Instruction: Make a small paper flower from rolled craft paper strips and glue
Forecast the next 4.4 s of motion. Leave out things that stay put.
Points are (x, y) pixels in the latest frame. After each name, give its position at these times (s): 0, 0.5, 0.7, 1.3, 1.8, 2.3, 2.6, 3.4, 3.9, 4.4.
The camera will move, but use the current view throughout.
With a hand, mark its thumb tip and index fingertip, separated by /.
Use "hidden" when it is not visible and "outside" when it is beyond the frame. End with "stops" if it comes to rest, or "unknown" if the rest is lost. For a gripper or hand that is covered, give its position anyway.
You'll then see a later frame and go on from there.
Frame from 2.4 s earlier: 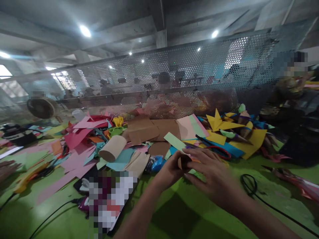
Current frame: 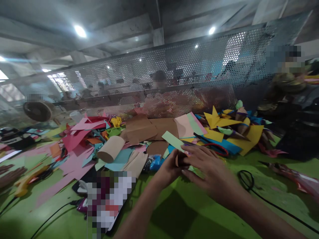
small brown paper cone: (181, 160) (178, 156) (173, 154) (183, 164) (182, 162) (174, 171) (174, 176) stops
creased beige paper scrap: (137, 163) (137, 163) (137, 163) (137, 163) (137, 163) (139, 162) (140, 161) (186, 228) (176, 230) (176, 229)
left hand: (192, 172)/(185, 160) (186, 164)/(181, 159) (183, 158)/(177, 157) (190, 169)/(185, 160) (186, 170)/(185, 161) (152, 170)/(151, 154) (133, 178)/(143, 158) outside outside outside/(169, 229)
right hand: (185, 168)/(180, 163) (201, 153)/(198, 153) (203, 158)/(202, 161) (198, 161)/(195, 162) (188, 171)/(182, 161) (186, 174)/(180, 173) (192, 173)/(186, 170) (204, 218)/(186, 209) (201, 227)/(195, 231) (191, 215)/(185, 205)

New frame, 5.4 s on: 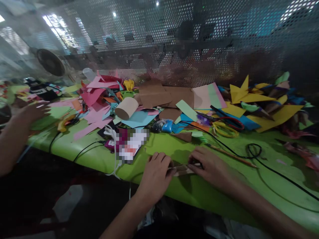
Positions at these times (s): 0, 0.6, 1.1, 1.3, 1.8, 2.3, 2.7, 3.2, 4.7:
small brown paper cone: (184, 137) (184, 137) (186, 135) (186, 133) (189, 135) (188, 138) (191, 139) (191, 137) (186, 134)
creased beige paper scrap: (181, 170) (210, 153) (232, 137) (231, 136) (211, 151) (210, 145) (204, 136) (197, 134) hidden
left hand: (173, 169)/(171, 169) (184, 151)/(184, 151) (182, 141)/(183, 133) (181, 139)/(185, 133) (189, 144)/(191, 133) (189, 146)/(190, 135) (190, 145)/(193, 137) (189, 144)/(190, 135) (195, 143)/(188, 133)
right hand: (189, 164)/(191, 165) (199, 152)/(194, 149) (217, 134)/(214, 131) (215, 134)/(211, 130) (201, 145)/(191, 137) (198, 142)/(192, 143) (203, 134)/(201, 135) (201, 137)/(194, 136) (197, 145)/(190, 138)

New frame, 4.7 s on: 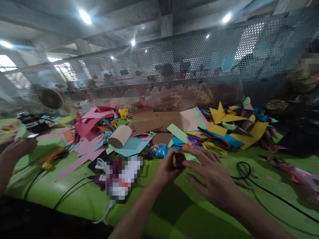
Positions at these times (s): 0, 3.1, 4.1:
small brown paper cone: (178, 160) hidden (171, 160)
right hand: (189, 171)/(182, 164) (187, 167)/(180, 155) (194, 163)/(188, 154)

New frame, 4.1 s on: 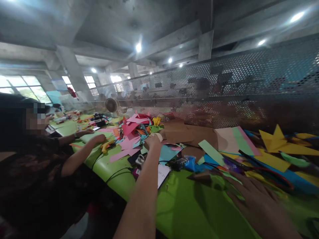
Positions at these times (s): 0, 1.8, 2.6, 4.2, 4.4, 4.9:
curled beige paper sheet: hidden (200, 185) (204, 190) (149, 144) (153, 142) (153, 142)
torn beige paper piece: hidden (230, 204) (228, 192) (260, 202) (253, 197) (240, 197)
right hand: (231, 190)/(223, 178) (232, 208)/(228, 160) (224, 206)/(217, 162) (251, 192)/(245, 182) (256, 190)/(245, 178) (247, 195)/(242, 183)

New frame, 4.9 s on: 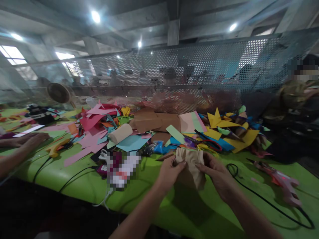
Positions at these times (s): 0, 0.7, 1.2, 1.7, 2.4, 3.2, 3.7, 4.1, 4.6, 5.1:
small brown paper cone: (166, 157) (166, 157) (166, 157) (166, 157) (166, 157) (166, 157) (166, 157) (170, 156) (170, 152) (174, 155)
torn beige paper piece: (192, 165) (185, 188) (183, 186) (182, 181) (181, 180) (181, 179) (189, 166) (194, 144) (196, 150) (188, 163)
left hand: (188, 161)/(187, 162) (168, 190)/(172, 171) (183, 220)/(181, 197) (172, 188)/(174, 189) (176, 196)/(177, 187) (171, 177)/(172, 177) (178, 169)/(177, 169) (171, 163)/(168, 153) (173, 158)/(171, 150) (179, 162)/(177, 153)
right hand: (195, 162)/(194, 154) (196, 181)/(191, 167) (204, 198)/(194, 197) (197, 187)/(192, 184) (195, 187)/(191, 187) (190, 175)/(189, 175) (185, 171)/(184, 167) (189, 146)/(190, 145) (189, 149)/(191, 149) (184, 161)/(179, 157)

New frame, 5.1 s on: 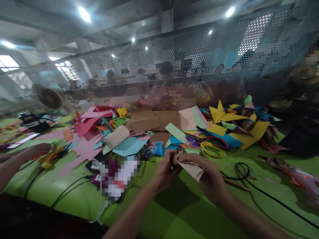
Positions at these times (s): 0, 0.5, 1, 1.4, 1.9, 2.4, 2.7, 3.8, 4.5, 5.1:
small brown paper cone: (175, 159) (175, 162) (177, 165) (175, 163) (170, 160) (173, 161) (173, 162) (173, 160) (179, 166) (173, 161)
torn beige paper piece: (191, 169) (187, 164) (183, 161) (178, 162) hidden hidden hidden hidden hidden hidden
left hand: (181, 166)/(178, 155) (183, 169)/(180, 158) (188, 174)/(182, 162) (184, 167)/(179, 161) (180, 161)/(176, 159) (179, 166)/(177, 161) (178, 169)/(177, 162) (180, 170)/(174, 161) (179, 174)/(179, 166) (183, 169)/(177, 160)
right hand: (187, 166)/(180, 162) (185, 163)/(178, 165) (183, 161)/(186, 162) (185, 163)/(178, 160) (185, 168)/(175, 159) (180, 169)/(172, 158) (179, 171)/(171, 158) (177, 173)/(173, 163) (182, 166)/(180, 170) (178, 171)/(174, 161)

